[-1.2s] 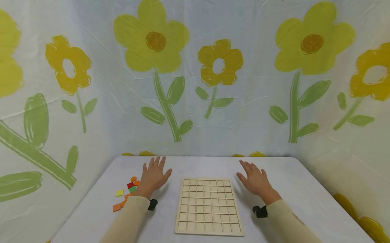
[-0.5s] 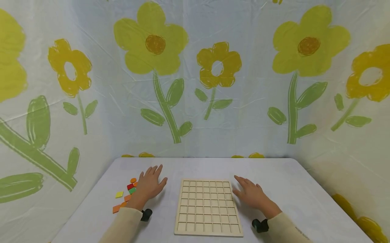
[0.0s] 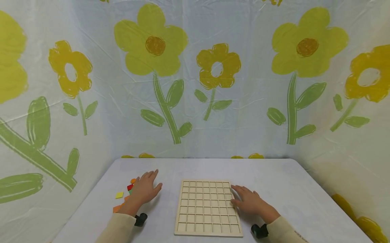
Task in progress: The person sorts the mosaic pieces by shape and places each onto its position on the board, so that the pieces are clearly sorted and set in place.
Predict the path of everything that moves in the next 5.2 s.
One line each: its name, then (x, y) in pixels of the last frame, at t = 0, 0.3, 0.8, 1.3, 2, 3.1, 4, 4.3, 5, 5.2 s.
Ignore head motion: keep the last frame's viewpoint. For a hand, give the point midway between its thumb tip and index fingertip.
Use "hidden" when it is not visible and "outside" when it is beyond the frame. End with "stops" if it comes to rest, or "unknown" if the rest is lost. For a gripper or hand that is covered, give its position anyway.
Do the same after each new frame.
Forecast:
orange round mosaic piece: hidden hidden hidden hidden hidden (142, 195) (145, 194) (151, 193) (166, 194) (170, 194)
left hand: (159, 179) (155, 182) (153, 184) (151, 186) (142, 189) (142, 197) (144, 197) (150, 197) (167, 198) (172, 197)
right hand: (233, 195) (233, 199) (231, 199) (232, 196) (235, 199) (236, 205) stops

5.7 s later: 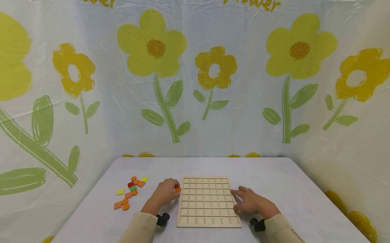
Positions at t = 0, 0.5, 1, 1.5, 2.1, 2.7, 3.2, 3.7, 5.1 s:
left hand: (179, 192) (182, 192) (186, 192) (187, 192) (182, 192) (168, 194) (154, 197) (143, 200) (127, 209)

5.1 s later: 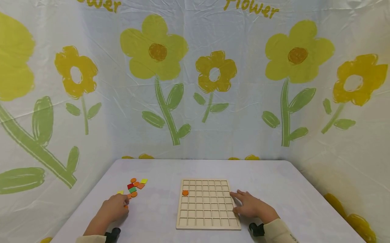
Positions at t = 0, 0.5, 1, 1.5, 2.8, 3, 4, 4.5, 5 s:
orange round mosaic piece: (126, 207) (127, 207) (131, 204) (144, 199) (170, 192) (174, 191) (188, 191) (191, 191) (192, 192)
left hand: (127, 210) (128, 211) (132, 209) (146, 202) (172, 195) (176, 194) (188, 192) (192, 193) (193, 193)

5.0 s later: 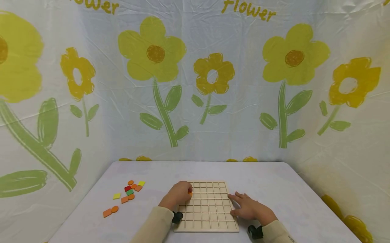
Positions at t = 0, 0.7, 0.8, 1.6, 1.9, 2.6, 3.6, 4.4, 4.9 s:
left hand: (191, 195) (192, 197) (191, 196) (176, 195) (169, 196) (154, 198) (138, 199) (132, 199) (134, 200)

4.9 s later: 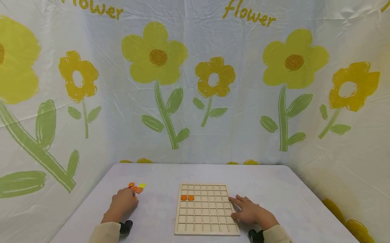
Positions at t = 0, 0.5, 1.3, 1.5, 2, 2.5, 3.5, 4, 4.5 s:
orange round mosaic piece: hidden (141, 196) (156, 193) (162, 192) (175, 190) (184, 191) (196, 195) (198, 197) (199, 197)
left hand: (135, 202) (141, 198) (158, 196) (164, 195) (177, 196) (186, 194) (197, 197) stops

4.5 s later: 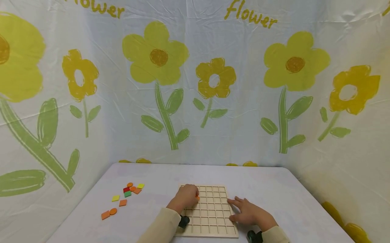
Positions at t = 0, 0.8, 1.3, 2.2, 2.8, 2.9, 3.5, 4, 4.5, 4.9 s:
left hand: (197, 200) (199, 198) (192, 198) (166, 201) (149, 203) (147, 203) (128, 205) (116, 212) (113, 213) (119, 211)

